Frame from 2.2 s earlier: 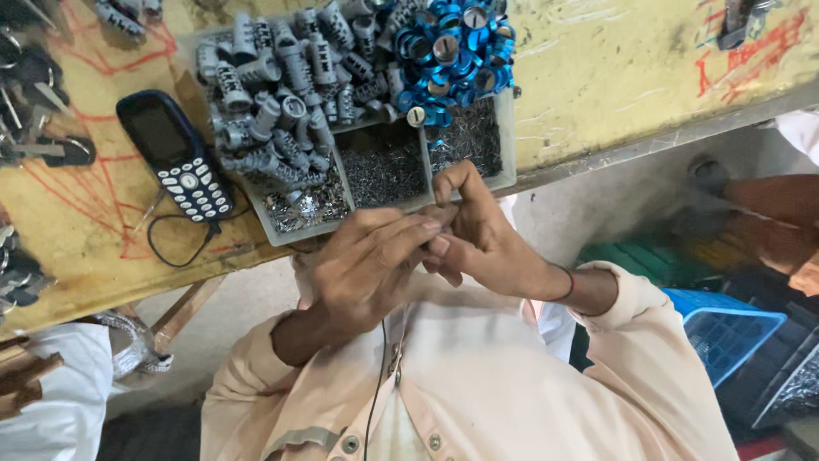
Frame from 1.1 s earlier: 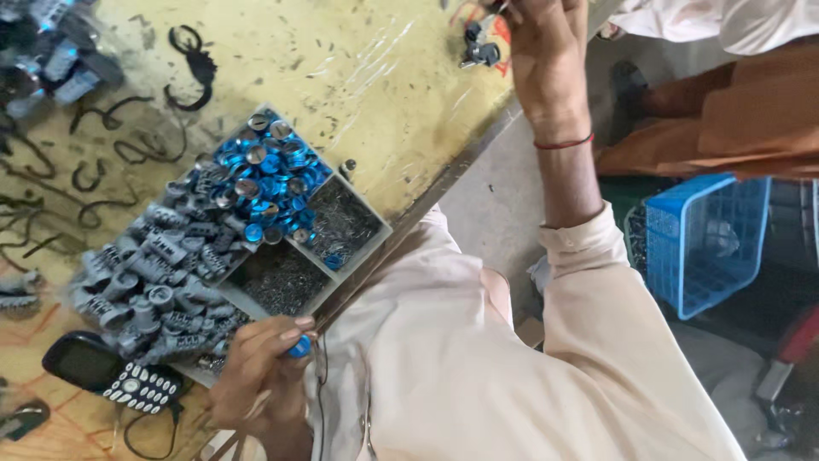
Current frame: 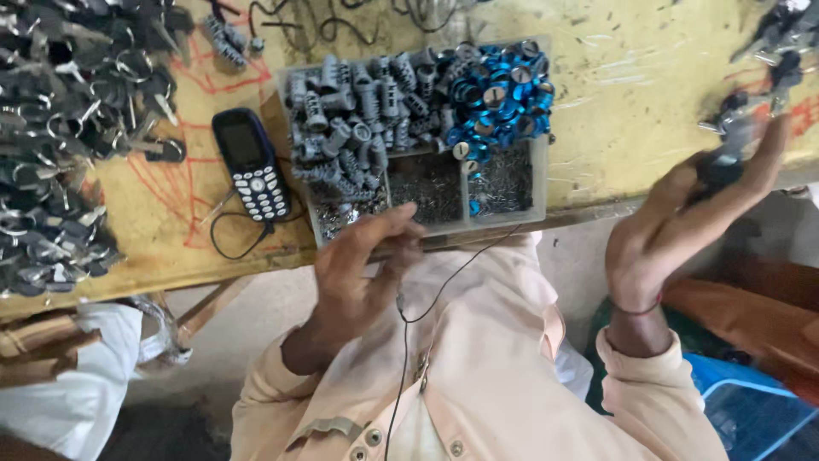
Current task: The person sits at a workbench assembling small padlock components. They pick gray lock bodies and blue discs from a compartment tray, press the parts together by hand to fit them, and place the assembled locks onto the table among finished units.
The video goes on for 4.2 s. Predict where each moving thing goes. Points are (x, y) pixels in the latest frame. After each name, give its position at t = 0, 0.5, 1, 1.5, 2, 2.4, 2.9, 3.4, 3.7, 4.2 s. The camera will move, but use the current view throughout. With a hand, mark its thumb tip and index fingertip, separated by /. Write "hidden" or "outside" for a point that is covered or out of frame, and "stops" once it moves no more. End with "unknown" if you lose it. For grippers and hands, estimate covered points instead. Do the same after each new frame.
gray lock cylinder with blue cap: (719, 169) (617, 108) stops
pair of black-headed keys on ring: (712, 182) (624, 145) stops
left hand: (418, 253)/(410, 215) (373, 240)/(376, 217) (374, 238)/(375, 227) (369, 235)/(364, 227) (365, 232)/(368, 219) (390, 240)/(391, 222) (427, 249)/(434, 227) (431, 256)/(437, 243) (433, 248)/(436, 238) (442, 250)/(441, 239)
right hand: (583, 203)/(606, 147) (443, 213)/(450, 203) (447, 209)/(443, 200) (456, 202)/(456, 193) (459, 211)/(455, 204) (447, 226)/(444, 225) (457, 234)/(459, 227) (446, 241)/(446, 198) (514, 201)/(521, 193) (532, 194)/(536, 190)

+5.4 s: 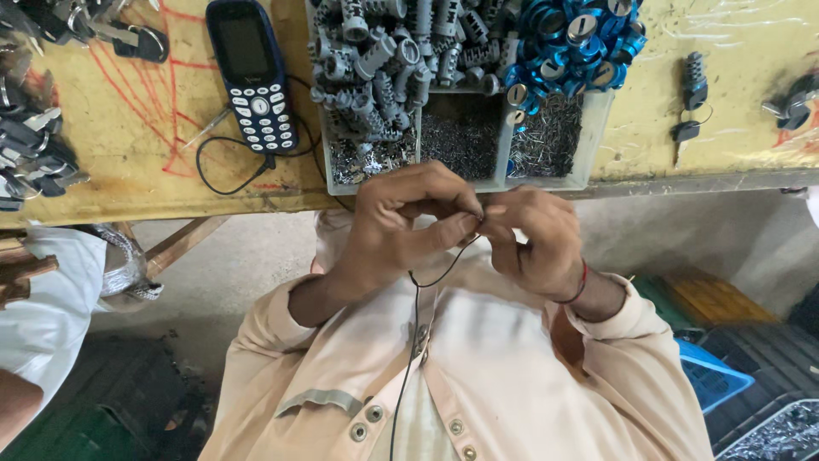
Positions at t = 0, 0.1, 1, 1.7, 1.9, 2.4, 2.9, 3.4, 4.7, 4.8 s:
gray lock cylinder: hidden hidden hidden (474, 165) (467, 167) (451, 172) (458, 178) (444, 190) (494, 195) (495, 186)
left hand: (466, 221)/(470, 210) (455, 223)/(464, 215) (459, 206)/(466, 201) (442, 197)/(450, 191) (444, 190)/(449, 186) (447, 180)/(437, 178) (471, 195)/(466, 167) (459, 193)/(462, 176) (470, 220)/(480, 205) (473, 211)/(479, 203)
right hand: (484, 212)/(484, 213) (469, 223)/(478, 211) (528, 63)/(525, 38) (482, 180)/(466, 148) (503, 182)/(463, 148) (496, 183)/(464, 160) (475, 191)/(478, 154) (574, 151)/(578, 139) (531, 204)/(521, 185) (540, 195)/(522, 180)

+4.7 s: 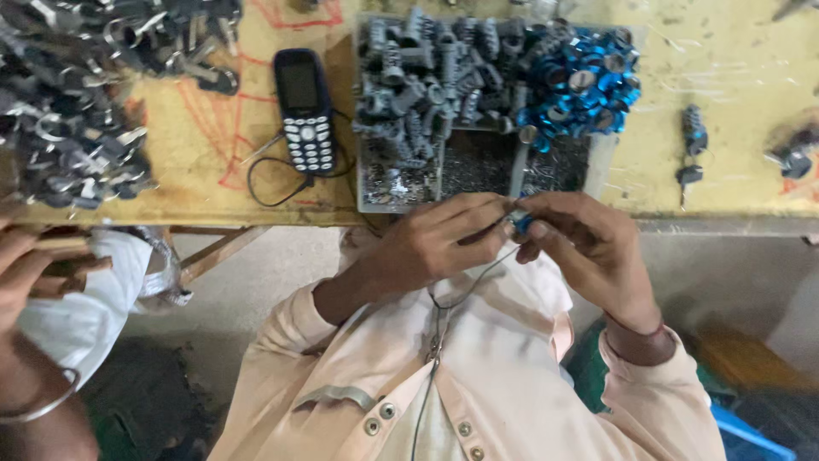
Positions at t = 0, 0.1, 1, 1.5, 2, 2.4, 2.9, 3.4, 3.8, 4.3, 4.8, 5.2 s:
gray lock cylinder with blue cap: (692, 123) (692, 123) (692, 123) (708, 187) (481, 190) hidden hidden hidden hidden hidden hidden hidden
pair of black-headed keys on ring: (692, 163) (692, 163) (703, 154) (680, 231) (514, 220) hidden hidden hidden hidden hidden hidden hidden
gray lock cylinder: (507, 224) (508, 216) (479, 233) (502, 229) (489, 234) hidden hidden hidden hidden hidden hidden hidden
blue disc cap: (522, 224) (523, 217) (490, 234) (514, 229) (501, 237) hidden hidden hidden hidden hidden hidden hidden
left hand: (484, 247)/(493, 232) (487, 239)/(492, 231) (492, 242)/(494, 216) (503, 234)/(511, 207) (488, 251)/(487, 231) (414, 213)/(409, 202) (409, 201)/(404, 195) (470, 206)/(475, 195) (477, 204)/(489, 187) (470, 215)/(486, 204) (473, 219)/(473, 207) (469, 215)/(473, 206)
right hand: (541, 235)/(532, 217) (550, 227)/(533, 213) (642, 202)/(660, 182) (634, 227)/(695, 225) (482, 268)/(505, 200) (507, 205)/(513, 170) (470, 193)/(479, 180) (509, 200)/(495, 201) (504, 202)/(497, 197) (489, 220)/(491, 204) (494, 213)/(507, 180) (563, 194)/(573, 186)

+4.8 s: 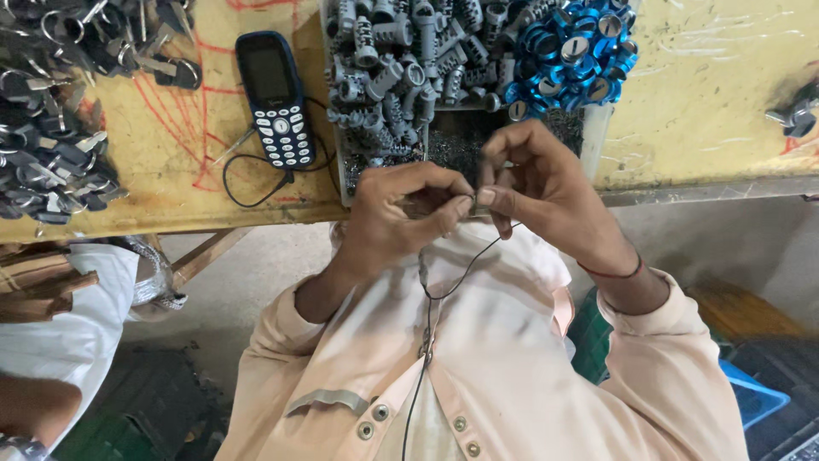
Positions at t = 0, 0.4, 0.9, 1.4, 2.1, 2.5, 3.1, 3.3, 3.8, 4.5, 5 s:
gray lock cylinder: hidden hidden hidden hidden hidden hidden (501, 202) (496, 206) (481, 206) (484, 222) (481, 215)
left hand: (463, 203)/(462, 190) (459, 198)/(462, 189) (470, 213)/(470, 204) (475, 220)/(478, 210) (468, 235)/(478, 226) (459, 226)/(467, 220) (464, 216)/(467, 213) (470, 214)/(464, 214) (477, 217)/(474, 203) (485, 235)/(487, 221) (478, 230)/(479, 222)
right hand: (485, 195)/(496, 159) (557, 169)/(566, 159) (565, 162)/(570, 156) (495, 229)/(500, 222) (487, 239)/(484, 232) (487, 109)/(496, 86) (496, 213)/(495, 182) (499, 205)/(485, 186) (515, 222)/(484, 188) (539, 149)/(553, 141) (558, 179)/(573, 149)

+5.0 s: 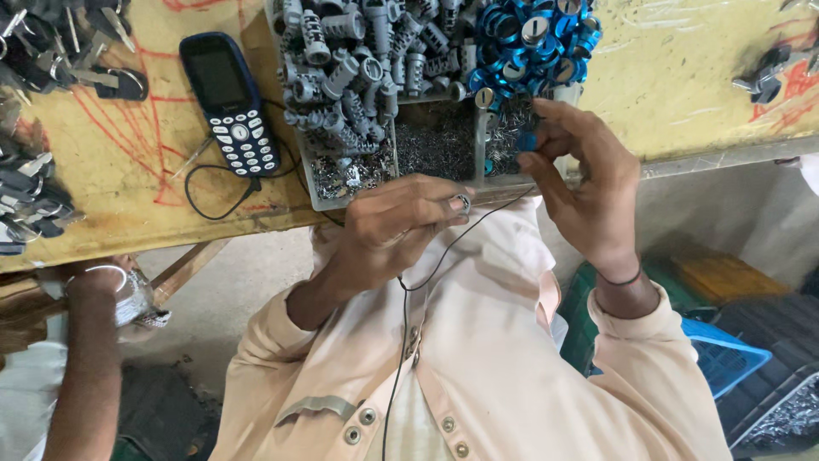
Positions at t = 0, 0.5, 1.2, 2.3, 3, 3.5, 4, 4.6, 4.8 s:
gray lock cylinder: (459, 204) (462, 199) (434, 229) (419, 203) (551, 120) (667, 48) stops
blue disc cap: (527, 142) (499, 196) (444, 229) (428, 203) (557, 129) (669, 64) stops
pair of black-headed keys on ring: (764, 77) (764, 77) (764, 77) (772, 108) (706, 101) (671, 97) stops
left hand: (455, 221)/(454, 213) (451, 223)/(455, 214) (460, 233)/(459, 210) (448, 210)/(451, 185) (421, 231)/(416, 180) (299, 163)/(297, 148) (306, 152)/(300, 137) (321, 166)/(318, 154) (339, 178)/(340, 167)
right hand: (531, 162)/(543, 131) (515, 201)/(513, 184) (563, 191)/(563, 162) (760, 107)/(746, 104) (540, 201)/(560, 134) (397, 185)/(403, 171) (385, 149)/(387, 134) (410, 170)/(408, 143) (415, 172)/(418, 147)

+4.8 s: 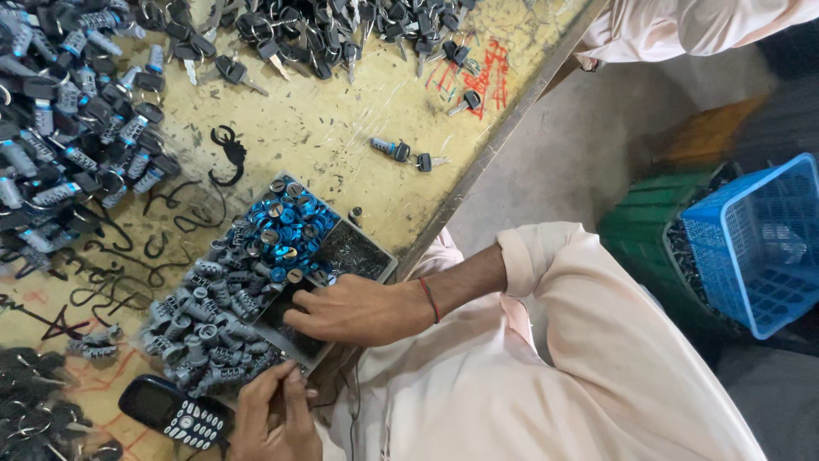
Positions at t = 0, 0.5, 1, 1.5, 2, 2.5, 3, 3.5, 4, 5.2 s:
left hand: (293, 378)/(289, 370) (303, 362)/(297, 353) (315, 358)/(308, 350) (312, 368)/(300, 361) (314, 373)/(313, 370) (318, 369)/(315, 365) (334, 354)/(333, 346) (332, 332)/(334, 324) (336, 337)/(341, 322) (346, 338)/(349, 330)
right hand: (323, 333)/(309, 319) (332, 328)/(325, 321) (327, 341)/(327, 330) (314, 357)/(317, 357) (319, 366)/(306, 338) (321, 365)/(313, 350) (366, 297)/(360, 284) (382, 264)/(379, 253) (348, 329)/(339, 317) (308, 295)/(287, 292)

